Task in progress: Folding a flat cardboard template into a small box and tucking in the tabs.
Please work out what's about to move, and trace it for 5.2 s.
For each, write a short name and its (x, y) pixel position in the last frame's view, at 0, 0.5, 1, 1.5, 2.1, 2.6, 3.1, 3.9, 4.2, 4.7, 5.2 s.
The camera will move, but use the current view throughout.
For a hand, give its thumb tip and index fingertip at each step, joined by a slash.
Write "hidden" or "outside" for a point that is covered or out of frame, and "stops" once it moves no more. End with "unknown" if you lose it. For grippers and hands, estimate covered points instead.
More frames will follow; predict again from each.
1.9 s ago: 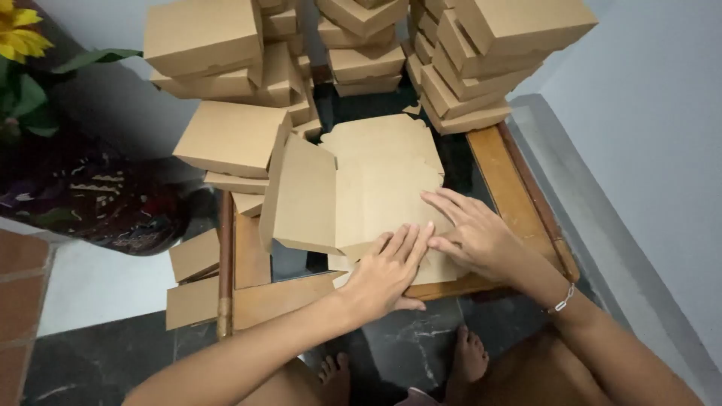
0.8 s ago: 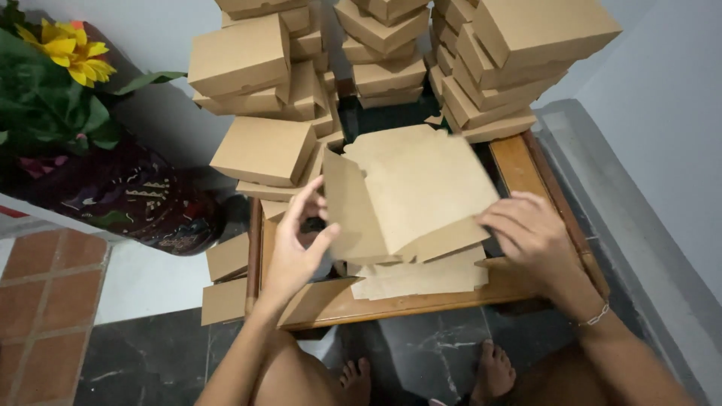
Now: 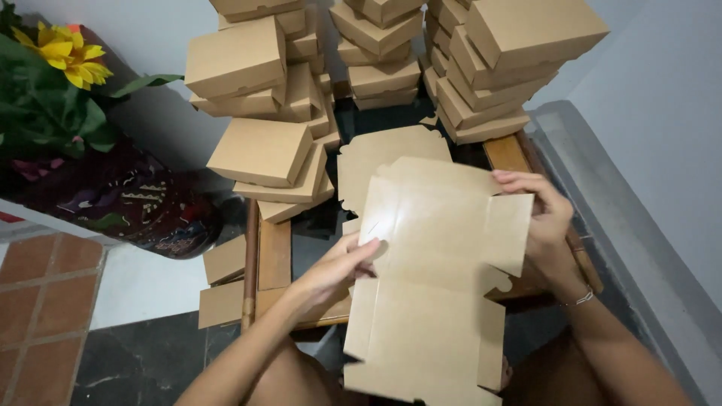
flat brown cardboard box template: (429, 288) (397, 193) (397, 188) (413, 205) (406, 208) (423, 225) (444, 224) stops
left hand: (377, 240)/(378, 236) (358, 229)/(349, 214) (396, 240)/(407, 248) (402, 312)/(395, 318) (342, 271)/(347, 258) (334, 284)/(345, 272) (367, 258)/(366, 260) (370, 257)/(366, 260) (366, 249)/(359, 250) (367, 247)/(346, 213) (361, 242)/(344, 207)
right hand: (493, 197)/(503, 192) (502, 261)/(484, 237) (480, 222)/(477, 169) (515, 186)/(504, 169) (527, 199)/(513, 180) (546, 223)/(537, 234) (522, 235)/(514, 236) (381, 253)/(383, 253) (379, 247)/(385, 246) (380, 247)/(384, 235) (403, 250)/(381, 253)

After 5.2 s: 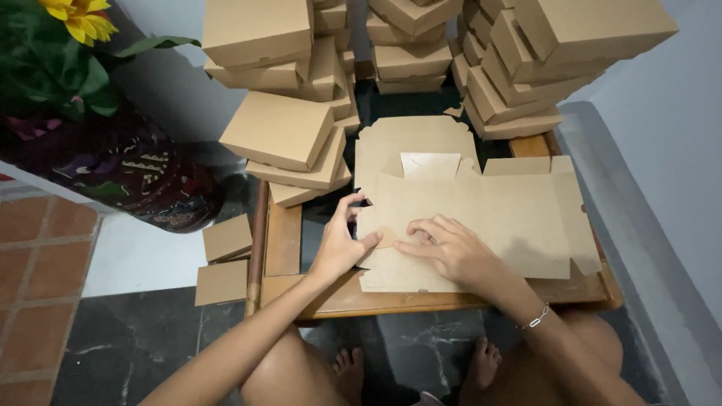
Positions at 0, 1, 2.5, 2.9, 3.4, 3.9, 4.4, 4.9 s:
left hand: (380, 237)/(363, 198) (378, 238)/(365, 198) (398, 257)/(392, 228) (394, 239)/(390, 239) (413, 276)/(408, 253) (413, 252)/(407, 251) (414, 238)/(415, 217) (414, 237)/(410, 238)
right hand: (423, 248)/(400, 249) (416, 238)/(388, 253) (451, 277)/(446, 235) (441, 283)/(438, 250) (438, 270)/(428, 250) (434, 253)/(438, 256) (428, 231)/(424, 216) (438, 241)/(435, 219)

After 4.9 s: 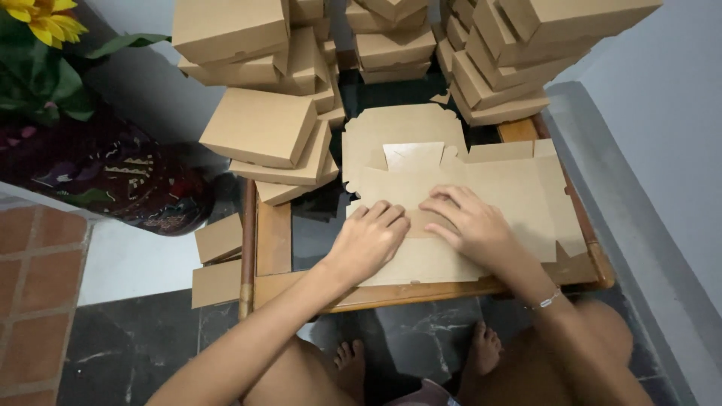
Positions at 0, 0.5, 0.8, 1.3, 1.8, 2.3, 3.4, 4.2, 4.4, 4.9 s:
left hand: (403, 226)/(399, 227) (407, 319)/(408, 225) (400, 309)/(417, 217) (396, 298)/(408, 205) (399, 296)/(409, 209) (398, 294)/(408, 228) (399, 292)/(412, 219) (400, 293)/(408, 214) (400, 293)/(408, 218) (392, 279)/(393, 211)
right hand: (427, 228)/(424, 206) (452, 254)/(440, 241) (431, 250)/(424, 246) (409, 252)/(405, 248) (403, 251)/(406, 246) (434, 250)/(423, 246) (426, 236)/(444, 168) (400, 244)/(390, 165) (412, 244)/(410, 164) (444, 234)/(450, 190)

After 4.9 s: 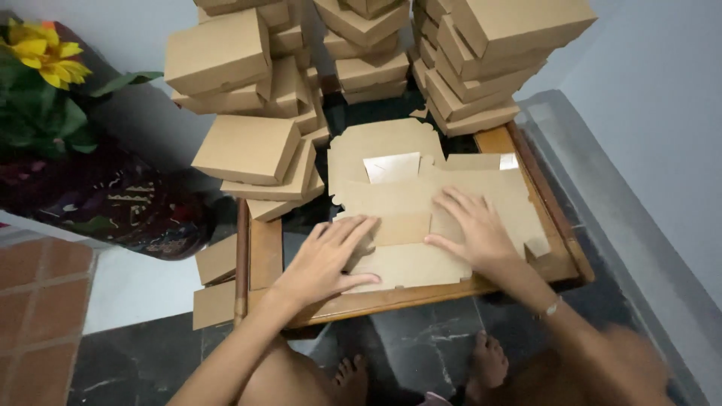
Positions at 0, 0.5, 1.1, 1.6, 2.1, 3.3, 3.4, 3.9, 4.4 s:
flat brown cardboard box template: (438, 209) (441, 208) (418, 199) (418, 206) (424, 205) (438, 183) (436, 184) (393, 187) (379, 197)
left hand: (378, 284)/(375, 220) (351, 237)/(359, 234) (340, 234)/(347, 238) (337, 230)/(339, 236) (341, 234)/(341, 237) (352, 244)/(351, 247) (352, 243)/(352, 246) (307, 238)/(307, 242) (343, 253)/(320, 220)
right hand: (427, 239)/(431, 197) (425, 287)/(429, 229) (440, 249)/(428, 231) (447, 255)/(430, 235) (490, 266)/(464, 236) (490, 240)/(479, 239) (491, 244)/(482, 238) (453, 240)/(446, 237) (387, 279)/(389, 246)

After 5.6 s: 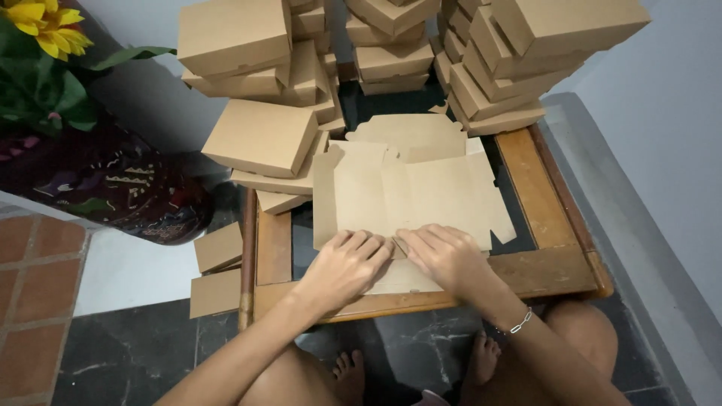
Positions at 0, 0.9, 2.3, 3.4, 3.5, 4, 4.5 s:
flat brown cardboard box template: (397, 201) (407, 208) (410, 211) (412, 213) (412, 215) (413, 213) (413, 209)
left hand: (384, 259)/(384, 250) (400, 284)/(401, 265) (398, 325)/(411, 240) (399, 326)/(411, 233) (405, 322)/(411, 234) (407, 320)/(413, 238) (409, 318)/(415, 233)
right hand: (406, 247)/(400, 236) (424, 258)/(422, 251) (437, 266)/(426, 245) (417, 262)/(413, 257) (419, 260)/(412, 255) (441, 256)/(433, 253) (451, 277)/(434, 239)

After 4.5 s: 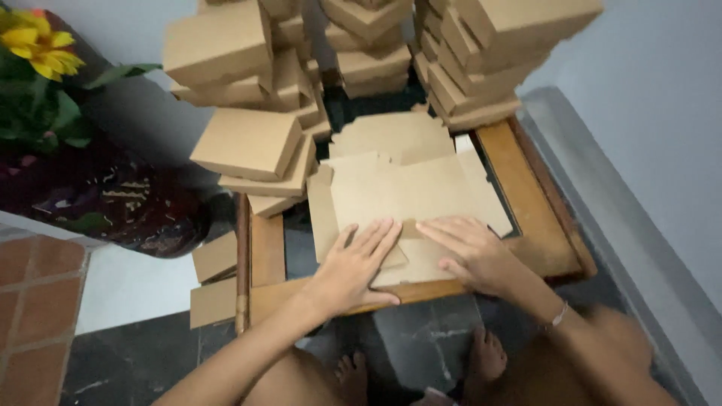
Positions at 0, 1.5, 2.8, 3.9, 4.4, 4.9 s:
left hand: (399, 309)/(401, 226) (400, 300)/(399, 228) (400, 293)/(401, 242) (403, 291)/(400, 229) (373, 302)/(390, 220) (364, 256)/(345, 214)
right hand: (436, 266)/(419, 232) (429, 277)/(417, 226) (421, 253)/(411, 235) (435, 230)/(413, 247) (432, 242)/(400, 242) (430, 247)/(415, 241)

